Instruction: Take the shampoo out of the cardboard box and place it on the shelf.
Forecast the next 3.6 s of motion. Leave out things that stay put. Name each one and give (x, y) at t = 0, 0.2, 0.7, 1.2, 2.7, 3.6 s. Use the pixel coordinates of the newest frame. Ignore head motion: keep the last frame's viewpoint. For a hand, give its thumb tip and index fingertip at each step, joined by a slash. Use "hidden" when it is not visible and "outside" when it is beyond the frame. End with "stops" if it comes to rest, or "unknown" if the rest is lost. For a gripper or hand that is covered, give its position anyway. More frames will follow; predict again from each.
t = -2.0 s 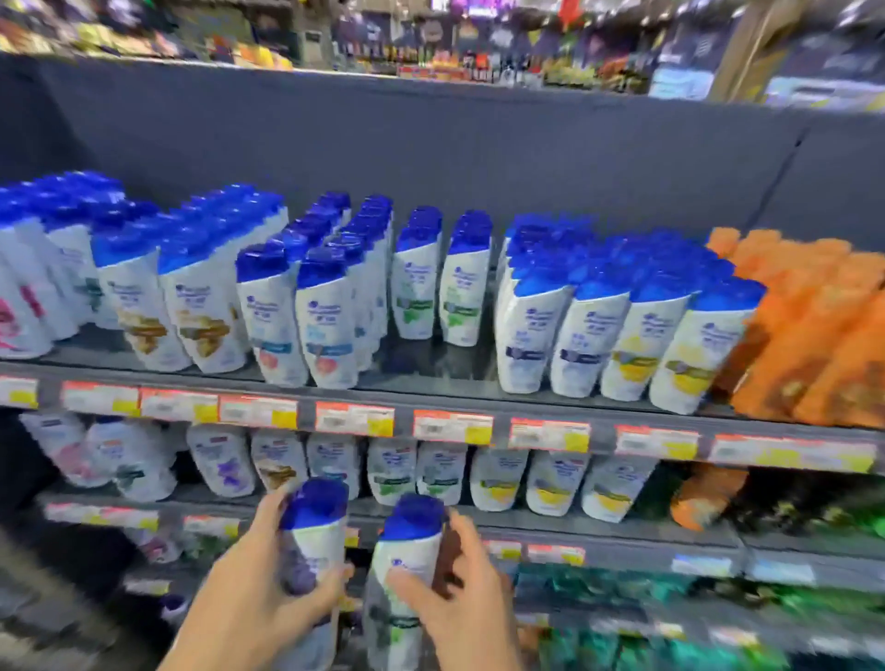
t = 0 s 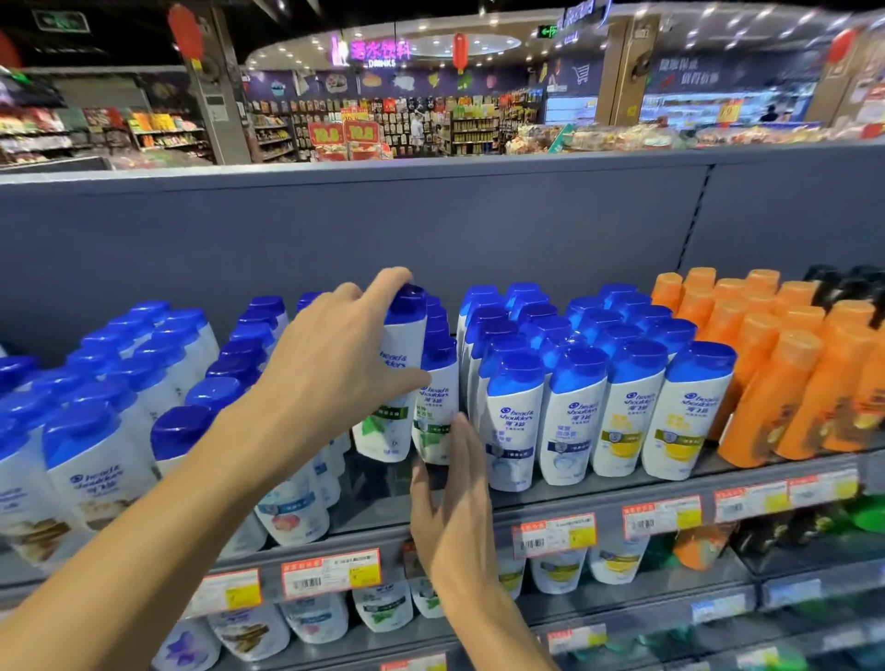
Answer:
white shampoo bottle with blue cap and green label: (393, 376) (390, 395) (385, 419) (387, 412) hidden hidden
white shampoo bottle with blue cap and green label: (436, 401) (435, 354) stops
left hand: (431, 377)/(411, 278) (427, 396)/(394, 311) (409, 402)/(372, 360) (401, 396)/(369, 345) outside outside
right hand: (423, 458)/(457, 408) (414, 519)/(432, 506) (433, 550)/(443, 510) (440, 545)/(452, 507) outside outside

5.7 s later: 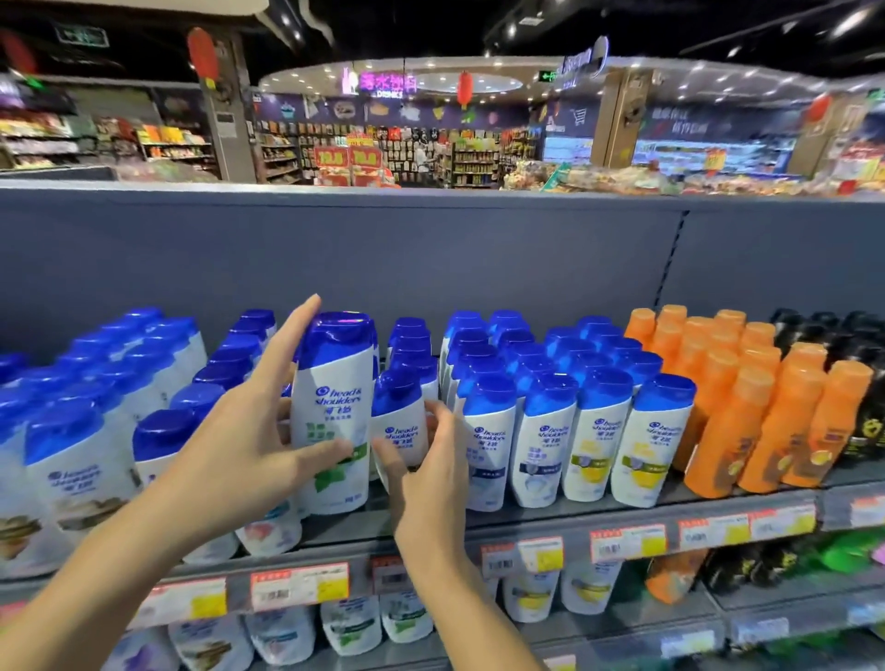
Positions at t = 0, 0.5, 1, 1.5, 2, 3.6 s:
white shampoo bottle with blue cap and green label: (333, 412) (334, 421) (345, 409) (359, 412) (360, 415) (365, 436)
white shampoo bottle with blue cap and green label: (400, 429) (406, 429) (413, 430) (415, 431) (416, 432) (423, 435)
left hand: (359, 448)/(326, 290) (354, 463)/(327, 308) (358, 435)/(344, 321) (374, 443)/(373, 329) (368, 437)/(373, 344) (326, 424)/(360, 356)

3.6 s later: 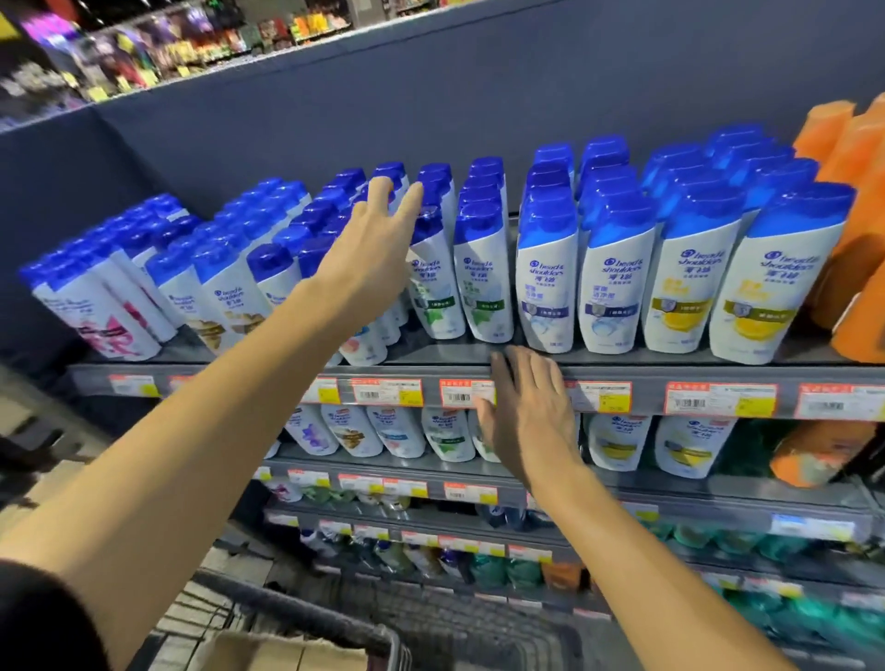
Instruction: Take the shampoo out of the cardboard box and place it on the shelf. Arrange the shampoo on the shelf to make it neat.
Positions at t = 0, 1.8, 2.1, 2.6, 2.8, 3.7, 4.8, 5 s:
white shampoo bottle with blue cap and green label: (433, 277) (416, 219) stops
white shampoo bottle with blue cap and green label: hidden hidden (331, 606) (443, 464) (444, 419) (395, 283) (426, 299) (424, 298)
white shampoo bottle with blue cap and green label: hidden outside (367, 622) (505, 460) (505, 413) (480, 290) stops
right hand: (487, 399)/(508, 357) outside/(335, 670) (354, 605)/(376, 582) (494, 449)/(523, 427) (492, 395)/(523, 365) (469, 286)/(490, 259) (501, 417)/(526, 361) (505, 415)/(525, 362)

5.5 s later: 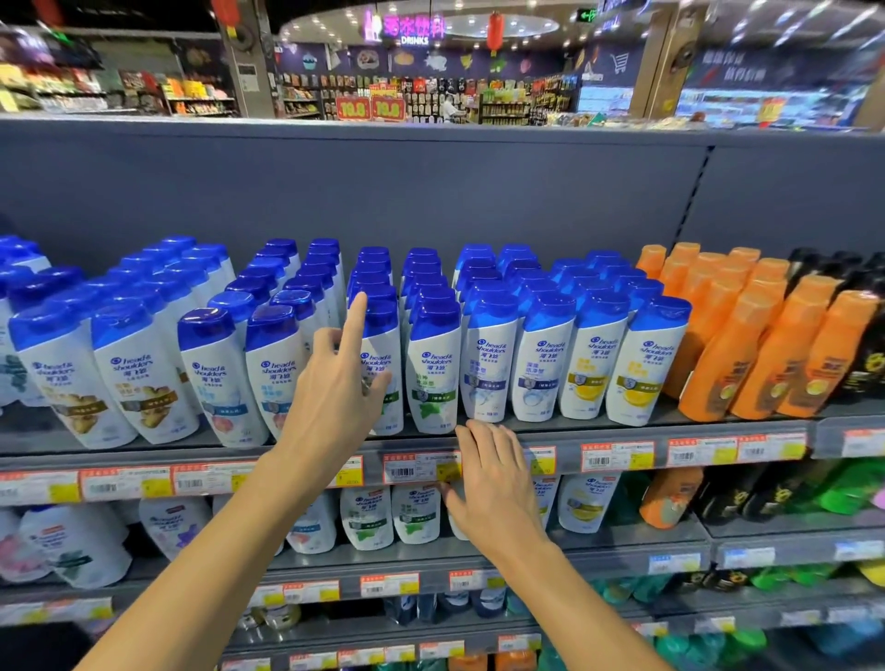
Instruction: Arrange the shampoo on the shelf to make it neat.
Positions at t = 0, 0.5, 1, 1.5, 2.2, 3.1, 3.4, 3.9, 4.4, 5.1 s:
left hand: (389, 370)/(355, 288) (329, 270)/(330, 246) (347, 250)/(361, 257) (375, 275)/(385, 278) (367, 283)/(373, 285) (384, 270)/(377, 265) (394, 276)/(377, 268) (396, 260)/(378, 257) (373, 260)/(373, 256) (381, 248)/(385, 247)
right hand: (446, 491)/(462, 431) (438, 387)/(472, 343) (450, 225)/(436, 236) (427, 276)/(420, 278) (426, 277)/(421, 278) (419, 268)/(415, 264) (419, 269)/(415, 264) (419, 259)/(414, 256) (429, 260)/(426, 257) (432, 244)/(429, 248)

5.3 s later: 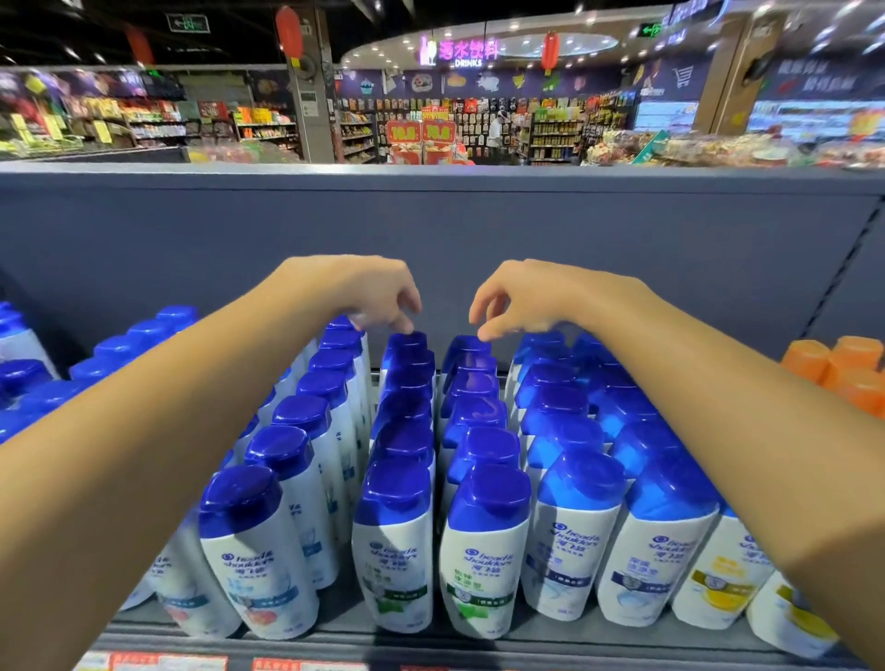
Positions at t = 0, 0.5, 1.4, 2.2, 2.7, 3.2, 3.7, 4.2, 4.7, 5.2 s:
white shampoo bottle with blue cap and green label: (402, 411) (402, 411) (402, 411) (402, 411) (402, 411) (402, 411) (405, 433) hidden hidden hidden
left hand: (410, 327)/(418, 313) (416, 337)/(429, 344) (433, 337)/(435, 342) (434, 344)/(436, 351) (431, 338)/(434, 346) (421, 380)/(413, 378) (412, 429)/(418, 433) (407, 444)/(421, 437) (500, 536)/(492, 477) (511, 525)/(510, 471)
right hand: (477, 333)/(471, 326) (466, 342)/(450, 333) (476, 341)/(456, 329) (470, 343)/(459, 343) (471, 344)/(461, 343) (466, 369)/(478, 371) (470, 419)/(470, 407) (462, 458)/(463, 444) (484, 460)/(481, 475) (488, 454)/(470, 469)

